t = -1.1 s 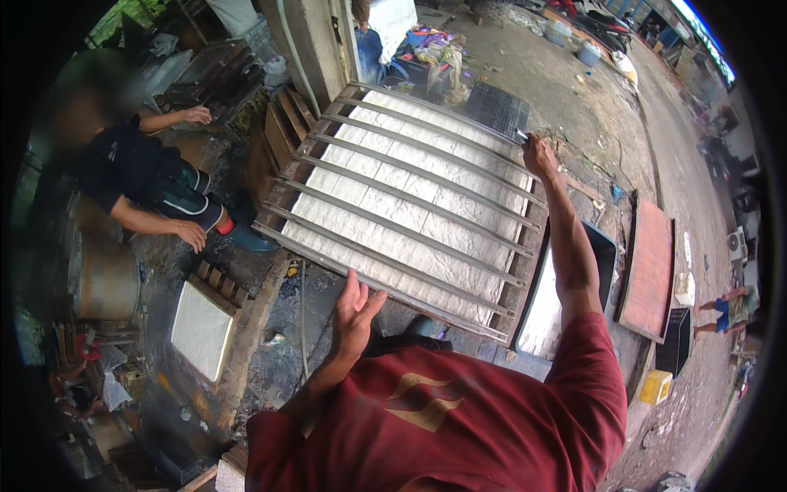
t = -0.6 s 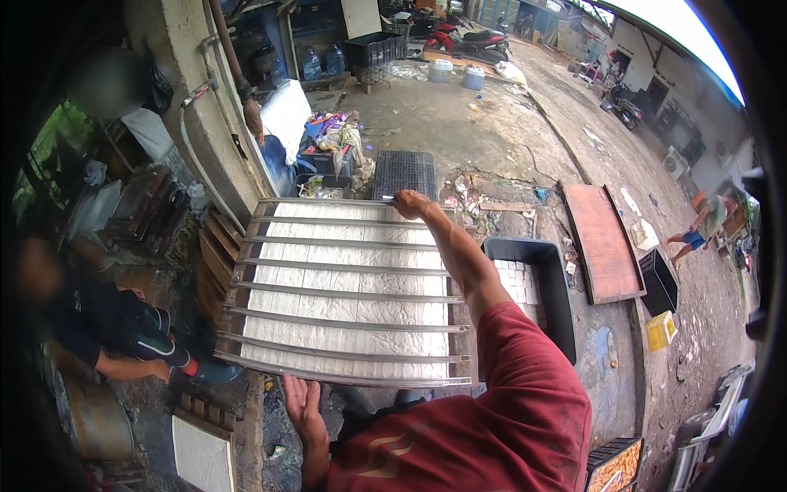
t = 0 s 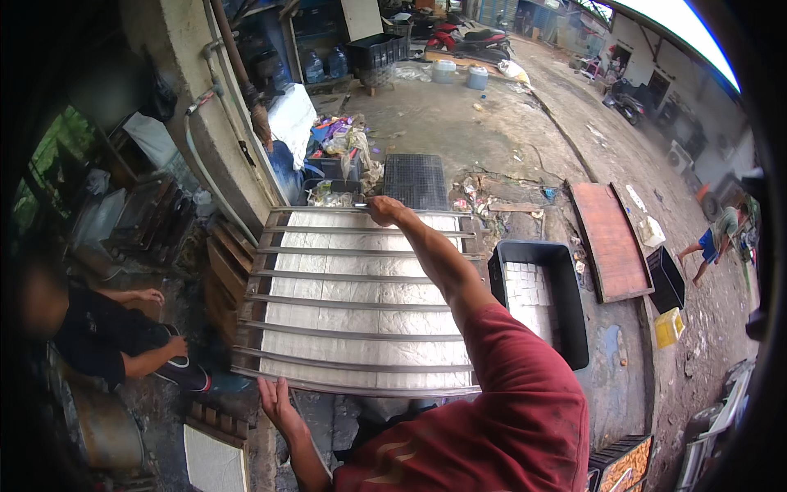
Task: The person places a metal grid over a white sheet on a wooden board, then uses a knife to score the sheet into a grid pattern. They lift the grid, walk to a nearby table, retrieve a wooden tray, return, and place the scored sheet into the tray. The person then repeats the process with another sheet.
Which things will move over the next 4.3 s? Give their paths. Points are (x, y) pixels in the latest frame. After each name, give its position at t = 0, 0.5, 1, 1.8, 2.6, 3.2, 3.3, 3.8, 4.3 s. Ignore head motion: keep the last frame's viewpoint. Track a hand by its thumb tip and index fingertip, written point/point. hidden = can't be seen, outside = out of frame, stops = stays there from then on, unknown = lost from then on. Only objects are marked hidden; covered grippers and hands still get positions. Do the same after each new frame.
metal slatted cutting grid: (358, 299) (356, 299) (356, 299) (358, 300) (368, 298) (367, 298) (368, 298) (370, 297) (374, 299)
small knife: (363, 205) (346, 204) (346, 204) (364, 204) (409, 203) (408, 205) (411, 205) (420, 208) (394, 180)
left hand: (280, 380)/(261, 374) (263, 378)/(252, 377) (259, 381)/(251, 377) (289, 389)/(281, 386) (336, 392)/(343, 387) (335, 392)/(342, 385) (337, 394)/(342, 388) (343, 397)/(346, 390) (249, 393)/(241, 387)
right hand: (372, 208)/(374, 211) (356, 206)/(356, 210) (356, 208)/(355, 209) (378, 209)/(376, 209) (419, 209)/(420, 212) (420, 212)/(419, 210) (422, 212)/(420, 209) (433, 212)/(430, 213) (382, 186)/(382, 193)

